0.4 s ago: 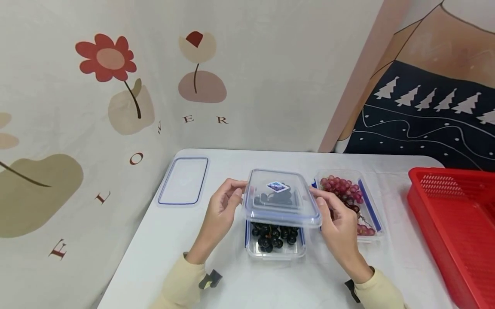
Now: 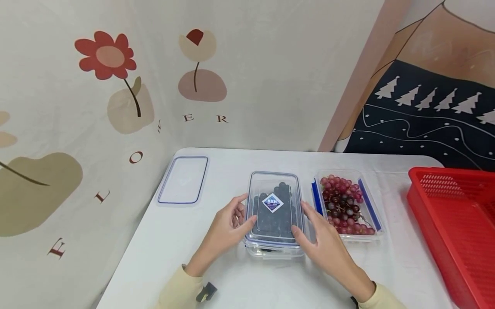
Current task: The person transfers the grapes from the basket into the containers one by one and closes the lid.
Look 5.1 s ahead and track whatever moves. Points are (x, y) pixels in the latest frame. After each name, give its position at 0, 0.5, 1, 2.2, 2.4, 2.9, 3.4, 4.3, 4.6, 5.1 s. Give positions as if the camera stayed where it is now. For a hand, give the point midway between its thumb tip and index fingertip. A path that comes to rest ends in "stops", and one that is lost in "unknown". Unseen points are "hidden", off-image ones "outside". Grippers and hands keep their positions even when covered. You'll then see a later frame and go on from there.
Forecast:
left hand: (246, 207) (245, 216) (245, 219) (225, 204) (203, 192) (168, 180) (162, 180) (155, 183) stops

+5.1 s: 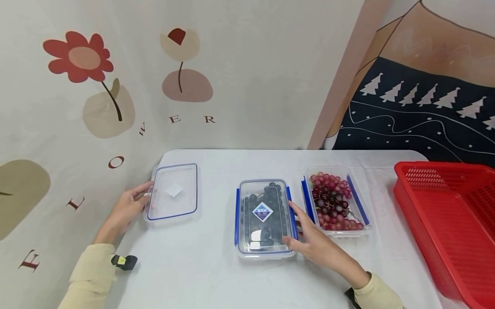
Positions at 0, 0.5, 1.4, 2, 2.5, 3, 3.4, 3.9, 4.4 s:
clear lid with blue rim: (173, 191) (184, 185) (208, 186) (226, 190) (239, 194) (252, 197) (263, 198) (277, 198) (288, 198)
left hand: (144, 189) (153, 185) (175, 183) (193, 186) (205, 188) (219, 191) (229, 193) (243, 193) (255, 192)
right hand: (279, 219) (279, 218) (280, 215) (282, 202) (278, 195) (277, 194) (284, 194) (300, 193) (311, 191)

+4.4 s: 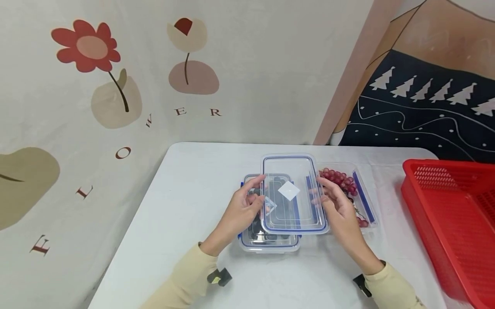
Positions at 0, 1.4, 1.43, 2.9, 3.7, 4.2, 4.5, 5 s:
clear lid with blue rim: (292, 194) (318, 193) (319, 193) (350, 178) (373, 172) (350, 184) (347, 185) (343, 192)
left hand: (258, 187) (284, 185) (284, 185) (313, 184) (319, 173) (318, 178) (320, 186) (317, 193)
right hand: (315, 187) (341, 187) (342, 187) (379, 180) (386, 180) (379, 184) (370, 185) (363, 188)

